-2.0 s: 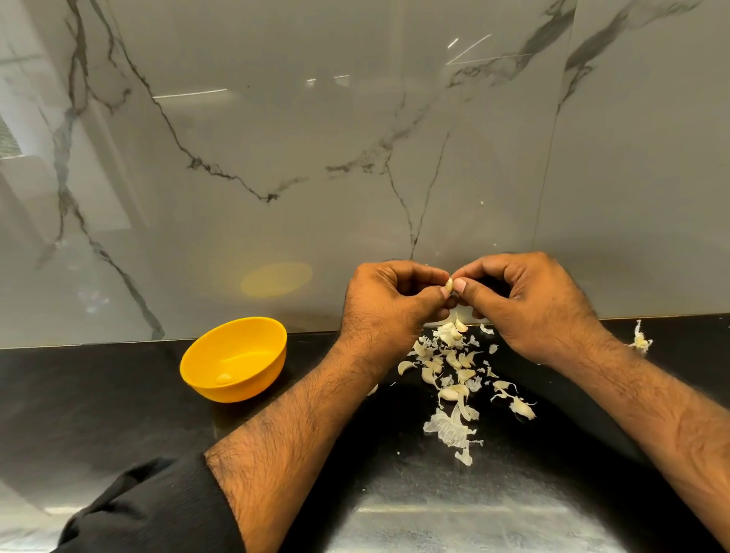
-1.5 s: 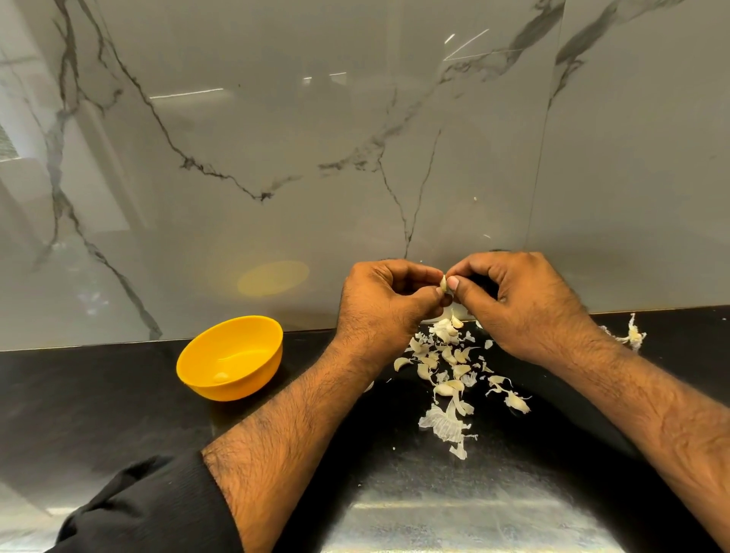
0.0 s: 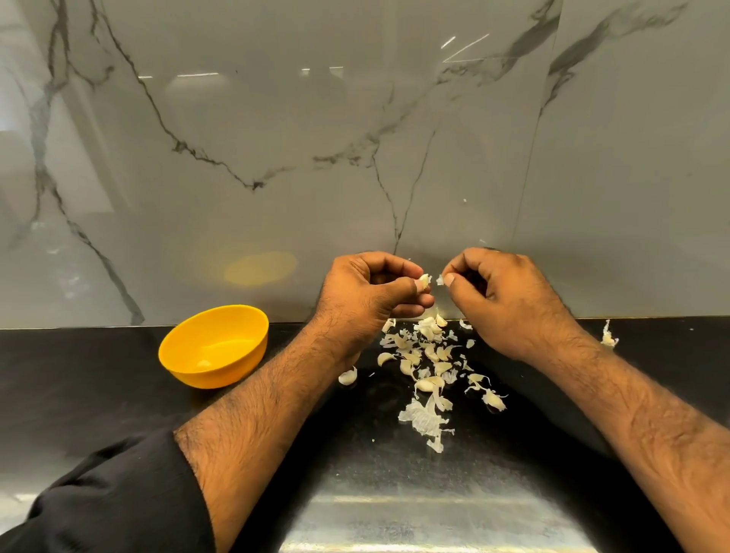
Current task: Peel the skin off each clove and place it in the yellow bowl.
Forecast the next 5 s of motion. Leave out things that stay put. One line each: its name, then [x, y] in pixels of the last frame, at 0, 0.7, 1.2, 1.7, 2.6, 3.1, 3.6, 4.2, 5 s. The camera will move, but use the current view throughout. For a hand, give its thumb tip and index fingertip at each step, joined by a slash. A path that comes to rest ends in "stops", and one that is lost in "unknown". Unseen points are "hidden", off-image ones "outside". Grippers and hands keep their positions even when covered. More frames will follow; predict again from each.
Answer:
right hand: [450, 273]/[444, 281] [450, 278]/[444, 287] [436, 281]/[432, 289] [439, 284]/[438, 294] [447, 299]/[448, 301] [442, 275]/[436, 273] [439, 273]/[436, 280] [439, 273]/[432, 282] [438, 273]/[428, 278]

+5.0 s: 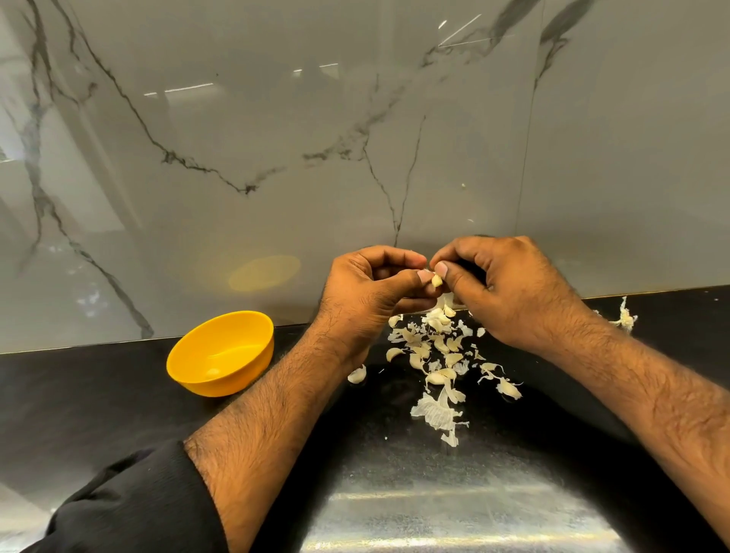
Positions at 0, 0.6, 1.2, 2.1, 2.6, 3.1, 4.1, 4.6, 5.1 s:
small pale garlic clove: [436, 279] [433, 277] [431, 275] [435, 277] [436, 277] [433, 284] [433, 289] [431, 295] [431, 285]
left hand: [423, 280]/[419, 269] [427, 284]/[418, 262] [422, 283]/[422, 270] [426, 283]/[426, 272] [426, 283]/[426, 272] [432, 291]/[421, 272] [422, 293]/[404, 270] [427, 297]/[408, 278] [421, 299]/[406, 280]
right hand: [440, 263]/[431, 268] [443, 268]/[438, 266] [439, 267]/[436, 275] [442, 271]/[441, 282] [441, 268]/[437, 277] [439, 273]/[434, 274] [450, 282]/[440, 289] [434, 286]/[434, 301] [429, 289]/[436, 294]

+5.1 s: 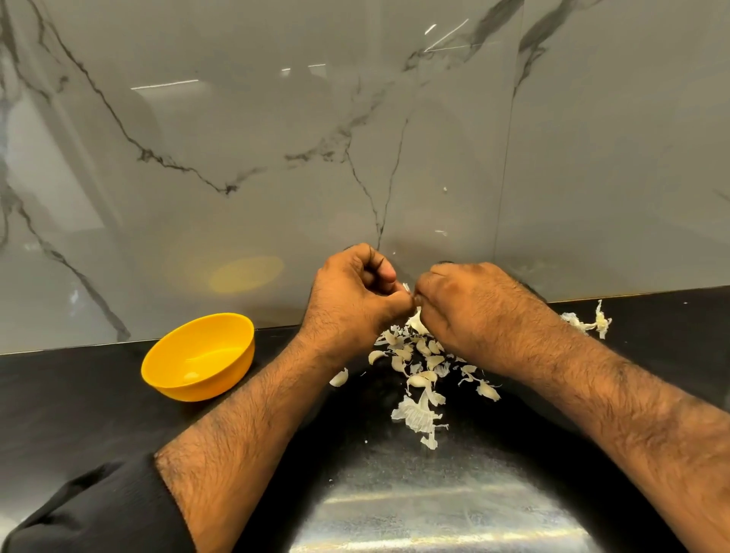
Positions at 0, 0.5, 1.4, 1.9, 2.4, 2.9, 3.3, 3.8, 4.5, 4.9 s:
small pale garlic clove: [413, 288] [414, 276] [411, 280] [404, 270] [408, 280] hidden hidden hidden hidden hidden
left hand: [403, 302]/[388, 283] [396, 282]/[376, 260] [400, 283]/[378, 262] [394, 275]/[372, 256] [411, 289]/[390, 263] [393, 301]/[386, 290] [336, 282]/[339, 311] [139, 302]/[111, 322] [323, 293]/[309, 301] [346, 267]/[339, 280]
right hand: [410, 292]/[418, 297] [425, 272]/[420, 291] [414, 281]/[406, 286] [447, 301]/[446, 292] [418, 283]/[410, 274] [424, 291]/[415, 297] [397, 299]/[388, 310] [200, 332]/[202, 323] [396, 331]/[398, 325] [327, 390]/[324, 370]

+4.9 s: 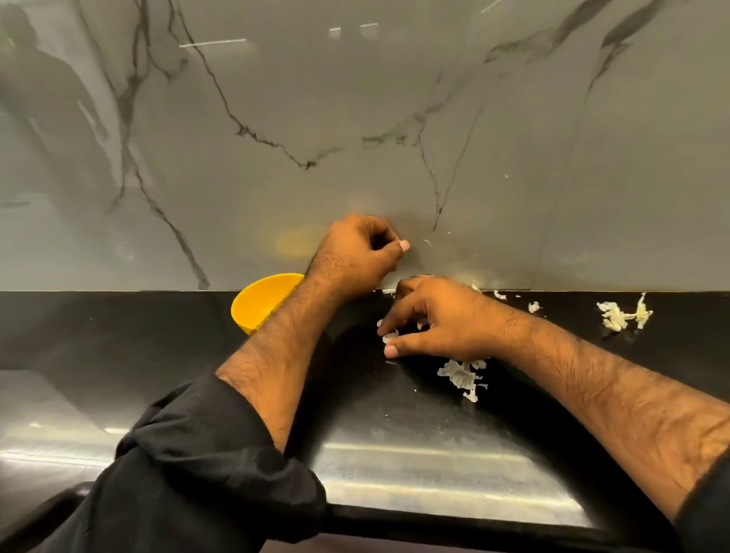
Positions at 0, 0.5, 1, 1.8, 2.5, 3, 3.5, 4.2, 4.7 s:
curved white garlic clove: [390, 337] [439, 255] [434, 250] [462, 231] [505, 312] hidden hidden [478, 248] [477, 252]
left hand: [404, 242]/[397, 253] [429, 255]/[424, 266] [427, 252]/[429, 260] [421, 251]/[418, 261] [473, 281]/[461, 277] [476, 275]/[464, 271] [474, 271]/[462, 269] [469, 253]/[468, 254] [463, 254]/[465, 260]
right hand: [383, 346]/[379, 330] [447, 259]/[435, 248] [443, 259]/[440, 249] [473, 241]/[465, 237] [507, 314]/[508, 307] [523, 319]/[523, 317] [521, 324]/[518, 325] [490, 259]/[485, 248] [490, 262]/[479, 258]

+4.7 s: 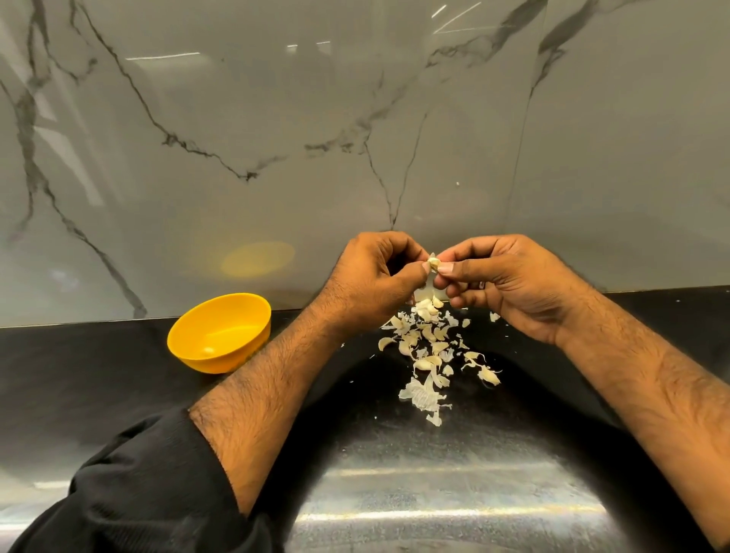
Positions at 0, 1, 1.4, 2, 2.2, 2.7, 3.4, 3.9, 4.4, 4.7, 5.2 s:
curved white garlic clove: [433, 262] [439, 265] [430, 273] [429, 270] [428, 268] [433, 268] [432, 267] [436, 263] [449, 241] [443, 251] [439, 260]
left hand: [420, 265]/[421, 272] [425, 265]/[430, 268] [419, 267]/[417, 279] [412, 270]/[415, 281] [416, 269]/[416, 280] [415, 271]/[418, 281] [419, 264]/[422, 269] [413, 266]/[422, 270] [406, 272]/[415, 264] [397, 250]/[403, 272] [438, 264]/[433, 266]
right hand: [447, 272]/[436, 268] [454, 273]/[442, 271] [444, 283]/[435, 277] [432, 281]/[438, 264] [437, 270]/[436, 269] [446, 271]/[440, 267] [442, 263]/[442, 271] [450, 266]/[442, 271] [460, 252]/[451, 254] [457, 249]/[451, 252] [445, 255]/[442, 258]

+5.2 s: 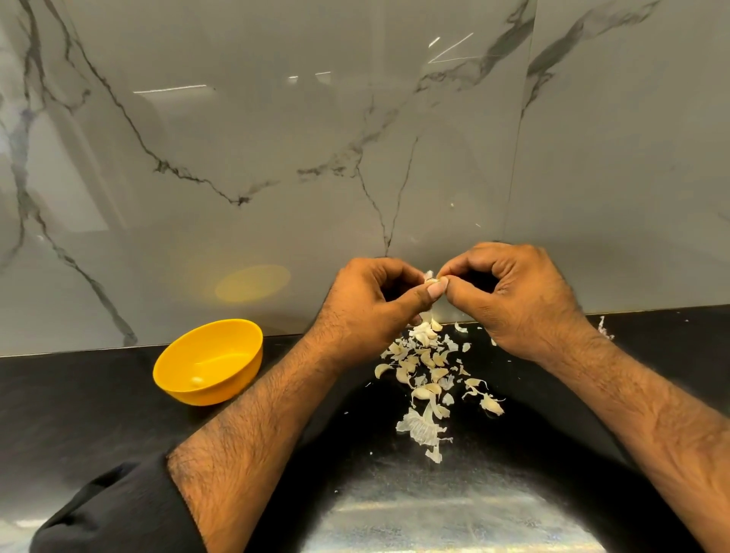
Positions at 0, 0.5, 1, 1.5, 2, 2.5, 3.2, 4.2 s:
curved white garlic clove: [435, 283] [435, 284] [431, 283] [440, 288] [424, 285] [430, 285] [435, 296] [430, 298]
left hand: [434, 287]/[429, 288] [422, 287]/[424, 289] [423, 286]/[425, 277] [419, 294]/[429, 288] [418, 296]/[419, 280] [415, 294]/[422, 280] [428, 304]/[426, 292] [414, 302]/[416, 295]
right hand: [441, 278]/[438, 280] [444, 282]/[439, 291] [444, 279]/[442, 288] [437, 285]/[433, 296] [451, 296]/[439, 290] [443, 285]/[439, 290] [439, 291]/[439, 303] [437, 300]/[428, 290]

